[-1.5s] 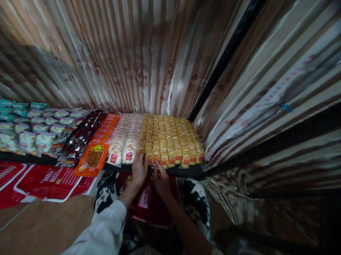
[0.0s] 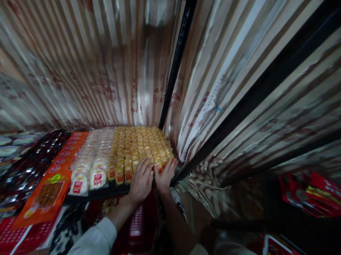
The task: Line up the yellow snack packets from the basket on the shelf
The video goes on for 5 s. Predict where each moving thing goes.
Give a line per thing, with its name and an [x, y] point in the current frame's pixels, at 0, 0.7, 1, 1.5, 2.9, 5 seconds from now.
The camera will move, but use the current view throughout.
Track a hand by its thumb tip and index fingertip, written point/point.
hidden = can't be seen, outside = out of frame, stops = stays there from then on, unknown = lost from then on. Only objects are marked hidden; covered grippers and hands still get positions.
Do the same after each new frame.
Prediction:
left hand: [151, 173]/[155, 164] [170, 156]/[166, 148] unknown
right hand: [157, 166]/[171, 158] [153, 167]/[170, 160] [154, 166]/[171, 159] [161, 167]/[170, 159] [136, 154]/[138, 146] [125, 174]/[123, 160]

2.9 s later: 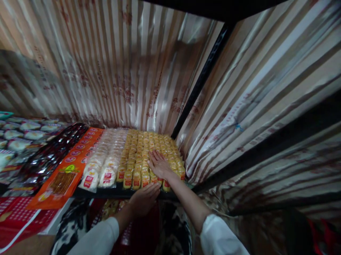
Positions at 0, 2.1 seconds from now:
right hand: [148, 161]/[150, 153] [135, 179]/[135, 164]

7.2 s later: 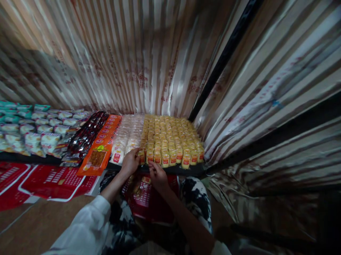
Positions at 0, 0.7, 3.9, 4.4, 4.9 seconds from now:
left hand: [138, 157]/[141, 149] [141, 156]/[141, 153] [143, 191]/[143, 191] [142, 191]/[140, 190] unknown
right hand: [152, 169]/[148, 162] [153, 168]/[150, 159] [154, 184]/[151, 183] [147, 187]/[143, 184] [146, 190]/[146, 180]

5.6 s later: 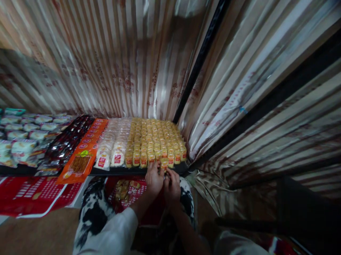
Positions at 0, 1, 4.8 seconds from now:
yellow snack packet: [163, 167] [165, 160] [165, 160]
right hand: [168, 177]/[166, 169] [172, 172]/[170, 162] [143, 187]/[142, 185]

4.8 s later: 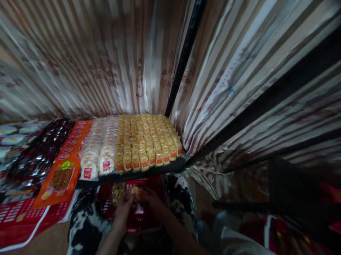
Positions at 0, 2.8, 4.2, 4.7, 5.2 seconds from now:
yellow snack packet: [136, 192] [174, 153] stops

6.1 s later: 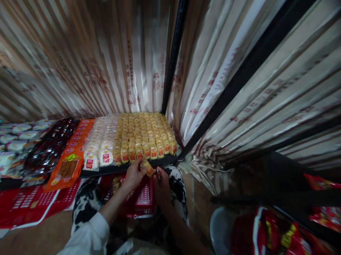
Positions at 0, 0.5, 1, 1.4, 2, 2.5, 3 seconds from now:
yellow snack packet: [148, 168] [168, 151] [170, 149] [169, 150] stops
left hand: [146, 167]/[146, 161] [168, 153]/[169, 147] [168, 150]/[171, 147] [168, 156]/[171, 150] [167, 161]/[170, 153] [166, 161]/[169, 153] [166, 164]/[170, 157]
right hand: [156, 175]/[156, 169] [167, 171]/[168, 161] [167, 167]/[169, 157] [167, 167]/[169, 156] [166, 165]/[168, 155] [165, 166]/[167, 155] [164, 166]/[164, 157]

